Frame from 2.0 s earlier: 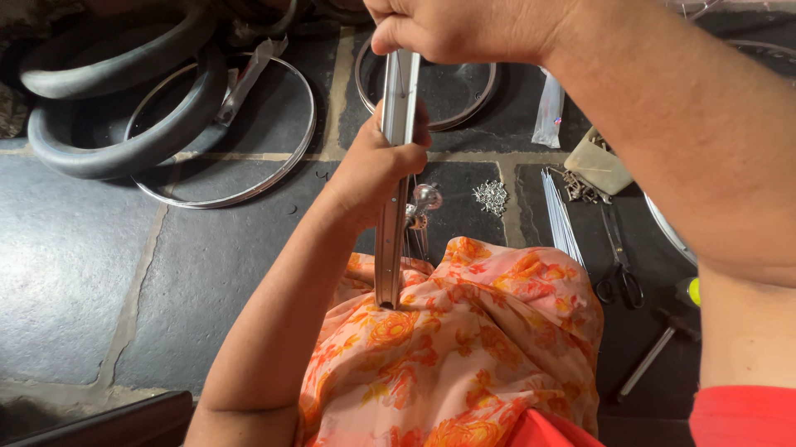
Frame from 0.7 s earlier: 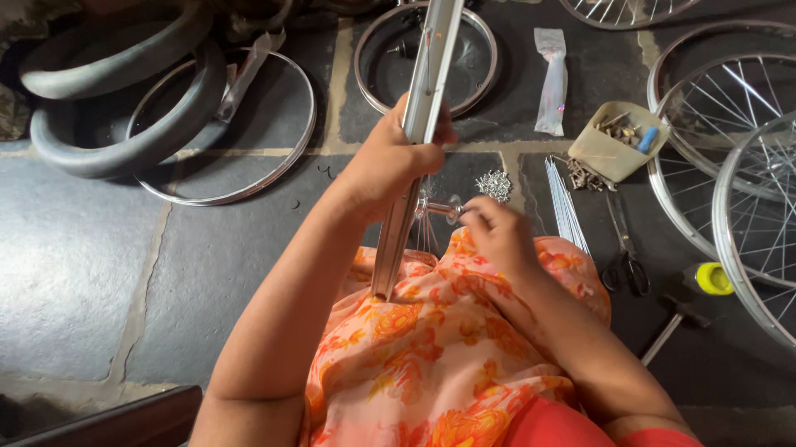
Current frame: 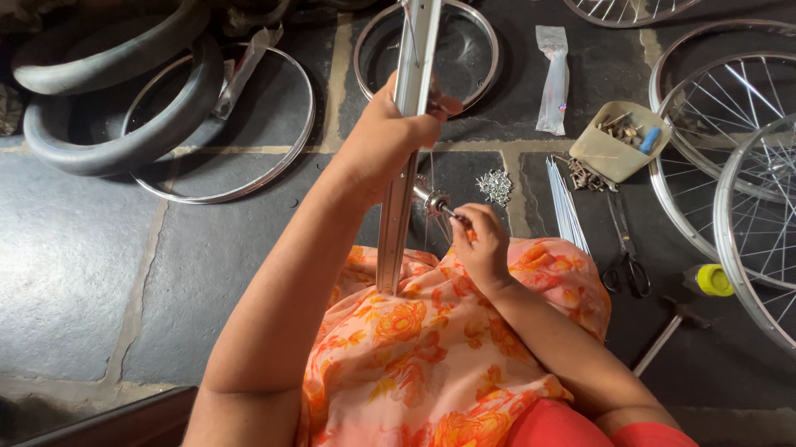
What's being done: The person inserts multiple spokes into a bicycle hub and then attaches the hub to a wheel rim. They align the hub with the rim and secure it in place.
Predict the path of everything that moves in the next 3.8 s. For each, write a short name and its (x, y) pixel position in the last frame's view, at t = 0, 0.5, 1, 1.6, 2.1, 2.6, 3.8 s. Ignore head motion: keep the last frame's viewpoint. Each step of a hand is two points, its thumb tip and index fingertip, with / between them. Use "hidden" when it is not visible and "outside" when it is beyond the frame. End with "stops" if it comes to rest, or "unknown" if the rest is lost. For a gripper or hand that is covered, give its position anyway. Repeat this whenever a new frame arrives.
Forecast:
silver bicycle wheel rim: (405, 130) (401, 131) (399, 131) (396, 125) (384, 119) (377, 108) (387, 108)
chrome bicycle hub with spokes: (430, 199) (427, 188) (427, 188) (418, 175) (409, 174) (412, 167) (421, 182)
left hand: (432, 128)/(439, 93) (425, 122)/(433, 88) (424, 121)/(430, 88) (422, 95)/(428, 70) (407, 93)/(415, 64) (399, 65)/(403, 52) (402, 58)/(381, 34)
right hand: (454, 220)/(459, 210) (465, 200)/(468, 198) (437, 189)/(446, 184) (423, 169)/(434, 169) (420, 159)/(427, 155) (422, 155)/(431, 147) (457, 243)/(453, 249)

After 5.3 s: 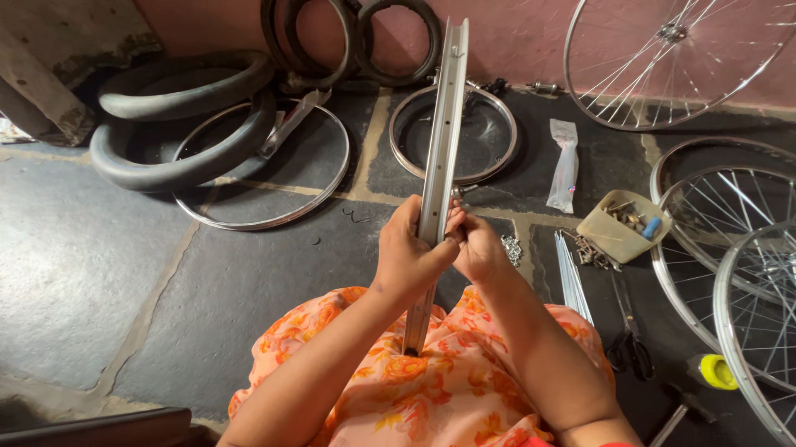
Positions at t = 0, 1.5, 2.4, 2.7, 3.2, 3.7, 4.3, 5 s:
silver bicycle wheel rim: (439, 186) (410, 202) (419, 212) (436, 194) (447, 177) (450, 177) (456, 180) (442, 163)
chrome bicycle hub with spokes: (453, 195) (438, 223) (436, 236) (440, 226) (427, 221) (414, 217) (421, 220) hidden
left hand: (455, 231)/(442, 212) (424, 247)/(421, 213) (429, 278)/(427, 241) (446, 251)/(439, 229) (457, 235)/(449, 210) (462, 237)/(448, 213) (468, 244)/(453, 223) (455, 247)/(444, 222)
right hand: (455, 204)/(455, 199) (513, 261)/(514, 253) (482, 260)/(485, 257) (493, 217)/(492, 211) (448, 221)/(436, 208) (442, 222)/(457, 220) (435, 231)/(458, 226) (423, 241)/(445, 224)

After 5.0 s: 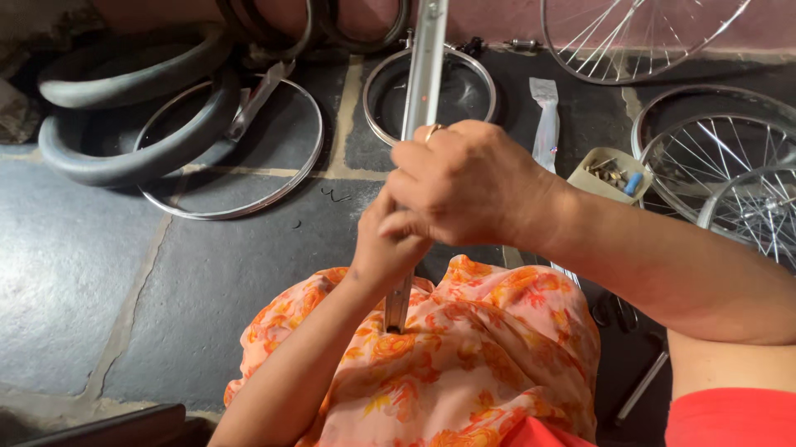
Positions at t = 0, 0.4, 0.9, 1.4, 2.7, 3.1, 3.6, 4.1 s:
silver bicycle wheel rim: (415, 130) (404, 141) (402, 153) (415, 168) (407, 149) (404, 150) stops
chrome bicycle hub with spokes: hidden hidden hidden (425, 190) (413, 168) (395, 161) (407, 167) (398, 161)
left hand: (436, 218)/(423, 193) (428, 219)/(411, 198) (423, 215)/(410, 191) (428, 218)/(421, 195) (418, 235)/(414, 208) (420, 254)/(417, 222) (419, 254)/(416, 217) (415, 258)/(411, 220)
right hand: (399, 216)/(421, 196) (393, 211)/(409, 197) (409, 188)/(427, 191) (424, 205)/(428, 207) (444, 208)/(439, 214) (422, 182)/(422, 200) (421, 177)/(413, 183) (409, 177)/(398, 182)

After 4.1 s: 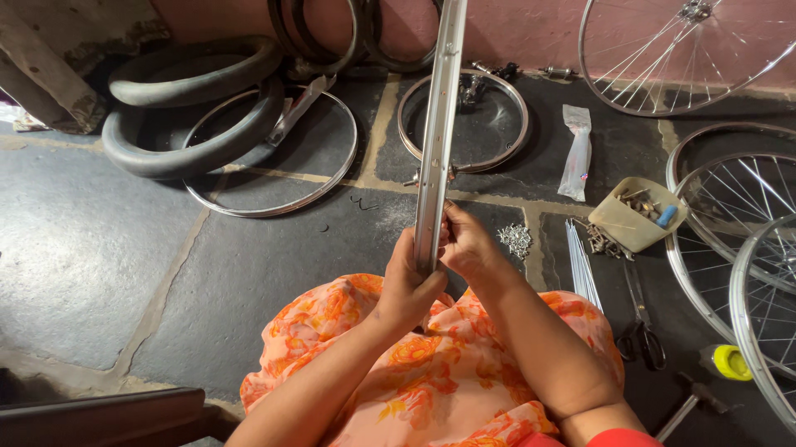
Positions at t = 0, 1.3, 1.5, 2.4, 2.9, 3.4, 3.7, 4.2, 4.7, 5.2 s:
silver bicycle wheel rim: (435, 161) (428, 206) (432, 218) (448, 189) (446, 163) (450, 159) (449, 158) (447, 160) (445, 162) (441, 169)
chrome bicycle hub with spokes: (433, 176) (420, 192) (431, 197) (423, 191) (420, 182) stops
left hand: (440, 272)/(440, 234) (441, 292)/(439, 264) (443, 310)/(442, 283) (453, 278)/(449, 254) (460, 248)/(454, 219) (469, 252)/(461, 222) (464, 256)/(455, 230) (462, 259)/(451, 233) (461, 261)/(450, 235) (457, 266)/(447, 239)
right hand: (440, 193)/(428, 198) (526, 275)/(527, 267) (522, 287)/(526, 282) (502, 236)/(505, 225) (440, 235)/(442, 226) (441, 236)/(443, 236) (447, 249)/(445, 243) (445, 248)/(449, 241) (442, 248)/(442, 239) (443, 256)/(444, 245)

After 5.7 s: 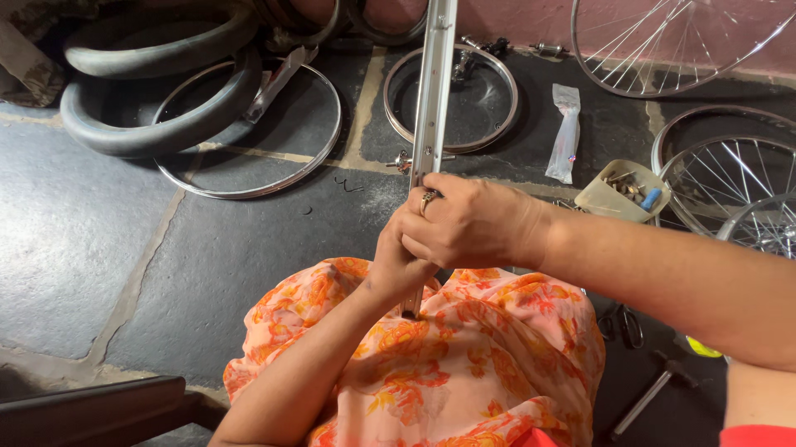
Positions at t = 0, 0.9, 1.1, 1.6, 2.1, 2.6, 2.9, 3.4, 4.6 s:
silver bicycle wheel rim: (428, 149) (397, 156) (408, 150) (409, 116) (424, 120) (424, 142) (433, 146) (440, 144) (451, 140)
chrome bicycle hub with spokes: (412, 161) (412, 154) (419, 151) (418, 121) (430, 135) (423, 148) (417, 158) (422, 163) (447, 157)
left hand: (446, 246)/(437, 215) (409, 251)/(409, 222) (413, 251)/(414, 223) (419, 201)/(402, 165) (436, 169)/(426, 149) (446, 172)/(425, 137) (446, 224)/(436, 190) (450, 225)/(442, 195) (458, 256)/(446, 206)
right hand: (422, 235)/(424, 225) (406, 157)/(421, 170) (421, 155)/(428, 167) (426, 184)/(421, 188) (453, 183)/(443, 180) (461, 182)/(453, 173) (463, 183)/(456, 175) (456, 192)/(446, 176) (456, 194)/(456, 173)

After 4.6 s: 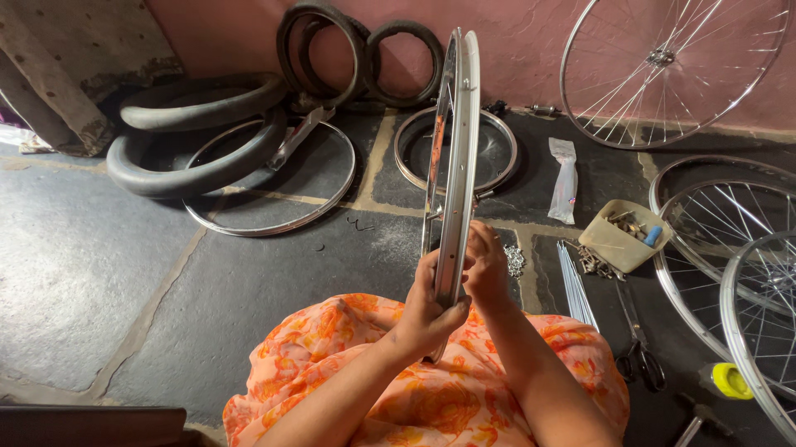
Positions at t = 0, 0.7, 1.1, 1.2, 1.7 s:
chrome bicycle hub with spokes: (453, 207) (459, 213) (456, 211) (453, 210) (435, 212)

